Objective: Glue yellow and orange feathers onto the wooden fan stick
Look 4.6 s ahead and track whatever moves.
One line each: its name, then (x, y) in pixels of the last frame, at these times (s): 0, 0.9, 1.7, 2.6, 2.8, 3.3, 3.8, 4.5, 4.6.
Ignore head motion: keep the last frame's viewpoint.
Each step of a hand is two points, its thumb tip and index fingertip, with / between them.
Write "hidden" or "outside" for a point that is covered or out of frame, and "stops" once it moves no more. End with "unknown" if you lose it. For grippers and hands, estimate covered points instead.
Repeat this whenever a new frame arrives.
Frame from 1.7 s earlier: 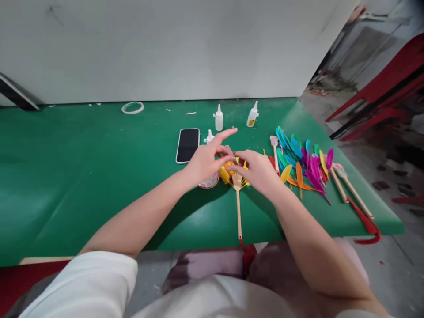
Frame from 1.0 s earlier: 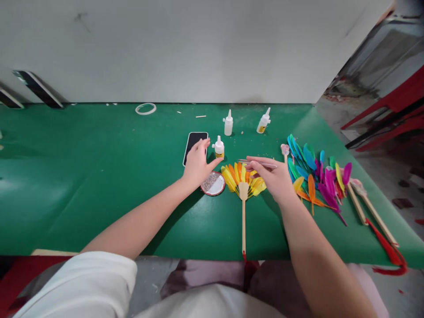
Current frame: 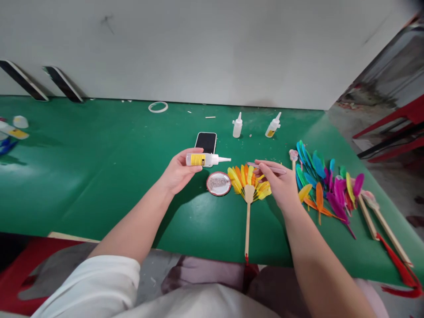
small glue bottle with yellow label: (204, 160) (185, 173) (188, 170) (186, 170) (188, 171) (189, 174) (190, 177) (189, 167) (188, 167)
pink tweezers: (268, 168) (263, 170) (261, 172) stops
left hand: (204, 168)/(200, 151) (197, 158)/(189, 166) (176, 154)/(197, 157) (199, 162)/(188, 175) (201, 164)/(187, 177) (204, 165)/(189, 176) (206, 168)/(192, 176) (190, 146)/(195, 166) (184, 146)/(194, 164)
right hand: (260, 164)/(255, 163) (255, 167)/(250, 166) (253, 169)/(249, 167) stops

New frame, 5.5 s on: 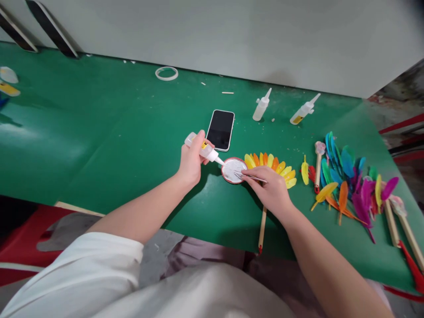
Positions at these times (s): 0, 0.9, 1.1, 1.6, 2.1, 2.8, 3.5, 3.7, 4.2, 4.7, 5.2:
small glue bottle with yellow label: (204, 148) (205, 149) (205, 150) (206, 150) (209, 150) (223, 153) stops
pink tweezers: (251, 177) (250, 177) (251, 177) (250, 176) (259, 173) (274, 184) stops
left hand: (204, 130)/(211, 148) (205, 130)/(213, 148) (205, 131)/(214, 149) (205, 130)/(214, 149) (202, 126)/(213, 151) (219, 126)/(226, 153) stops
right hand: (245, 177)/(239, 174) (244, 178)/(239, 176) (244, 177)/(239, 175) (244, 177)/(238, 175) (252, 174)/(250, 171) (267, 184)/(263, 180) stops

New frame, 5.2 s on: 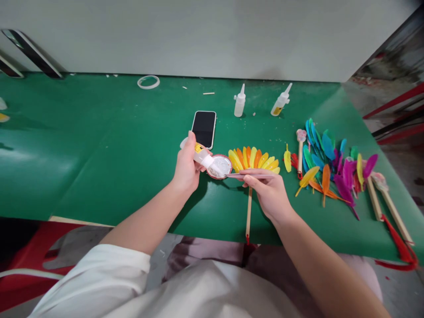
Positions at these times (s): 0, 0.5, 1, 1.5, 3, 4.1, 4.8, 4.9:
small glue bottle with yellow label: (200, 154) (200, 154) (200, 154) (203, 154) (240, 129) stops
pink tweezers: (250, 176) (250, 176) (251, 175) (256, 173) (333, 146) (311, 152) (306, 152) (306, 152)
left hand: (187, 128)/(202, 149) (188, 128)/(203, 150) (189, 129)/(203, 151) (197, 133)/(209, 154) (238, 143)/(239, 111) (212, 138)/(206, 125) (210, 134)/(207, 118) (210, 134)/(207, 121)
right hand: (243, 176)/(241, 172) (244, 176)/(242, 173) (244, 175)/(242, 172) (250, 171)/(247, 168) (335, 146)/(332, 142) (314, 150)/(312, 146) (307, 151)/(305, 148) (306, 150)/(304, 147)

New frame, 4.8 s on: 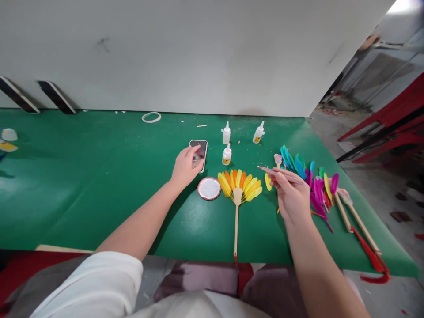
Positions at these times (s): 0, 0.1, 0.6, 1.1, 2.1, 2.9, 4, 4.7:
pink tweezers: (276, 174) (276, 174) (274, 174) (274, 175) (258, 181) stops
left hand: (202, 160)/(199, 147) (201, 160)/(200, 149) (208, 158)/(197, 140) (212, 151)/(200, 131) (218, 179)/(226, 177) (218, 178)/(225, 177) (241, 179)/(242, 180) (237, 180)/(241, 181)
right hand: (275, 173)/(275, 170) (275, 173)/(274, 170) (271, 173)/(271, 171) (272, 173)/(271, 170) (250, 181)/(248, 179) (248, 181)/(247, 180) (248, 182)/(246, 180) (253, 178)/(249, 179)

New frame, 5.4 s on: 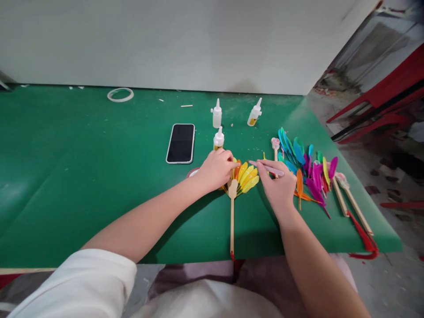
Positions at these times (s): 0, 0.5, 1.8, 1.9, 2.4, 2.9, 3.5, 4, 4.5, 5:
pink tweezers: (267, 168) (272, 166) (227, 172) (222, 171) (226, 174) stops
left hand: (232, 166)/(239, 167) (235, 157)/(239, 155) (189, 158)/(193, 153) (190, 158)/(190, 158) (178, 152)/(184, 148) (151, 139)/(153, 139) (186, 152)/(181, 143) (184, 145)/(185, 136) (184, 146)/(185, 134) (162, 148)/(170, 146)
right hand: (260, 163)/(256, 164) (265, 162)/(263, 160) (218, 172)/(212, 170) (215, 171)/(210, 168) (217, 173)/(214, 169) (217, 174)/(213, 171) (219, 173)/(215, 170) (222, 171)/(216, 168) (222, 171)/(217, 168) (219, 175)/(215, 171)

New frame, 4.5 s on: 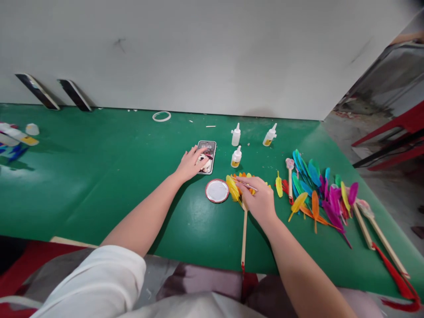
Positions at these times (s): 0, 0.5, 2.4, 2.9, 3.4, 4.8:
left hand: (207, 159)/(208, 149) (191, 159)/(196, 158) unknown
right hand: (239, 183)/(234, 179) (235, 186)/(232, 183) (232, 188)/(228, 189) unknown

